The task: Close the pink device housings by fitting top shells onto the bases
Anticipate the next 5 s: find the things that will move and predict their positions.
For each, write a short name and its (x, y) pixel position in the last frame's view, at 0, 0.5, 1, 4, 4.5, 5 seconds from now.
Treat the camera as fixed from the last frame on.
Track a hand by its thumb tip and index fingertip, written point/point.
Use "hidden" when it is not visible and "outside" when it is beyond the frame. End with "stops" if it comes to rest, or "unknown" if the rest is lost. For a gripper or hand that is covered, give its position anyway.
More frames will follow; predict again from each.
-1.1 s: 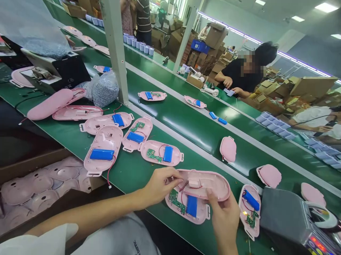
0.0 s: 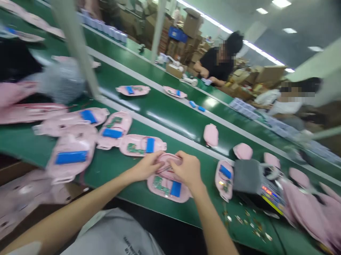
pink top shell: (169, 164) (169, 164) (169, 163) (202, 127) stops
pink base with battery and circuit board: (133, 90) (133, 90) (133, 90) (182, 187) stops
right hand: (173, 159)/(176, 160) outside (177, 163)/(173, 167) unknown

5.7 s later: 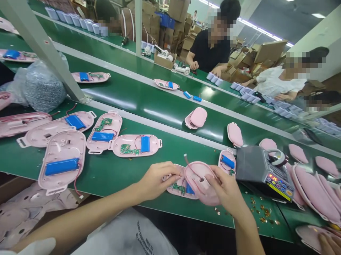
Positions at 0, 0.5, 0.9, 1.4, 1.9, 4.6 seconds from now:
pink top shell: (204, 183) (188, 177) (185, 174) (193, 176) (193, 178) (189, 118)
pink base with battery and circuit board: (91, 77) (91, 77) (91, 77) (91, 77) (91, 77) (99, 84)
left hand: (179, 177)/(183, 179) (184, 172)/(179, 161) (184, 171)/(182, 164) (188, 172)/(184, 166) (187, 173)/(185, 165) (122, 80)/(117, 74)
right hand: (206, 176)/(200, 168) (194, 167)/(186, 163) (187, 168)/(185, 167) (278, 199)/(259, 191) (274, 200)/(266, 200) unknown

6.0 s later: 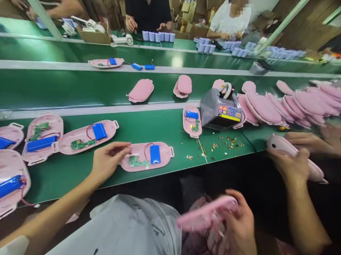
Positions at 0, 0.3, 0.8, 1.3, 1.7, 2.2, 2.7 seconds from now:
pink base with battery and circuit board: (146, 157) (136, 163) stops
pink top shell: (207, 214) (151, 154) (136, 148) (134, 148) (140, 145) (142, 145) (126, 146)
left hand: (131, 148)/(131, 147) (122, 149)/(124, 151) (125, 144)/(125, 140) (127, 146)/(129, 146) (131, 142)/(128, 149) (127, 143)/(125, 149) (124, 143)/(124, 146)
right hand: (217, 189)/(220, 183) (149, 139)/(149, 141) (129, 136)/(121, 133) (129, 141)/(130, 140) (224, 125)/(218, 130) (216, 130)/(217, 132) (126, 139)/(128, 143)

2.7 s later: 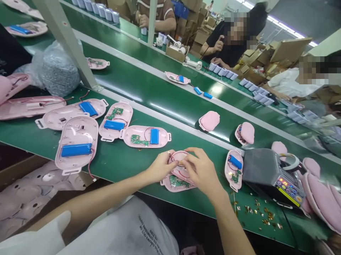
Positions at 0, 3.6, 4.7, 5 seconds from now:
pink top shell: (183, 166) (192, 103) stops
pink base with battery and circuit board: (234, 169) (180, 174) (184, 176) (184, 177)
pink top shell: hidden hidden (208, 156) (209, 169)
left hand: (180, 161)/(177, 162) (189, 165)/(193, 157) (176, 159)/(176, 160) (179, 158)/(179, 161)

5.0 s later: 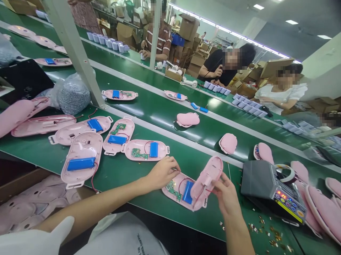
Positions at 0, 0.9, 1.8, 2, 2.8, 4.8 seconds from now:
pink top shell: (207, 182) (198, 174) (190, 171) (189, 169) (185, 169) (195, 124)
left hand: (177, 171)/(178, 174) (180, 168)/(182, 164) (190, 168)/(185, 163) (187, 167)/(184, 160) (180, 168)/(185, 161) unknown
right hand: (211, 178)/(213, 171) (205, 178)/(220, 174) (217, 177)/(217, 168) (292, 218)/(272, 211) (189, 163)/(185, 168) unknown

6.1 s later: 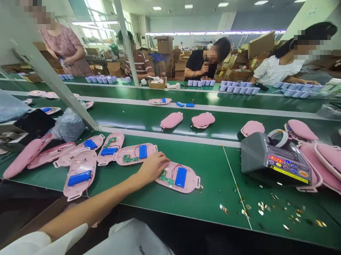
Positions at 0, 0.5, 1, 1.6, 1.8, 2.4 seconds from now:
pink base with battery and circuit board: (177, 177) (178, 173) (177, 175) (152, 175) stops
pink top shell: hidden hidden hidden (175, 178) (169, 175) (168, 165)
left hand: (166, 164)/(169, 163) (169, 164)/(166, 163) (169, 160)/(167, 161) (160, 162)/(163, 165) (159, 160)/(161, 162) (157, 158)/(158, 157)

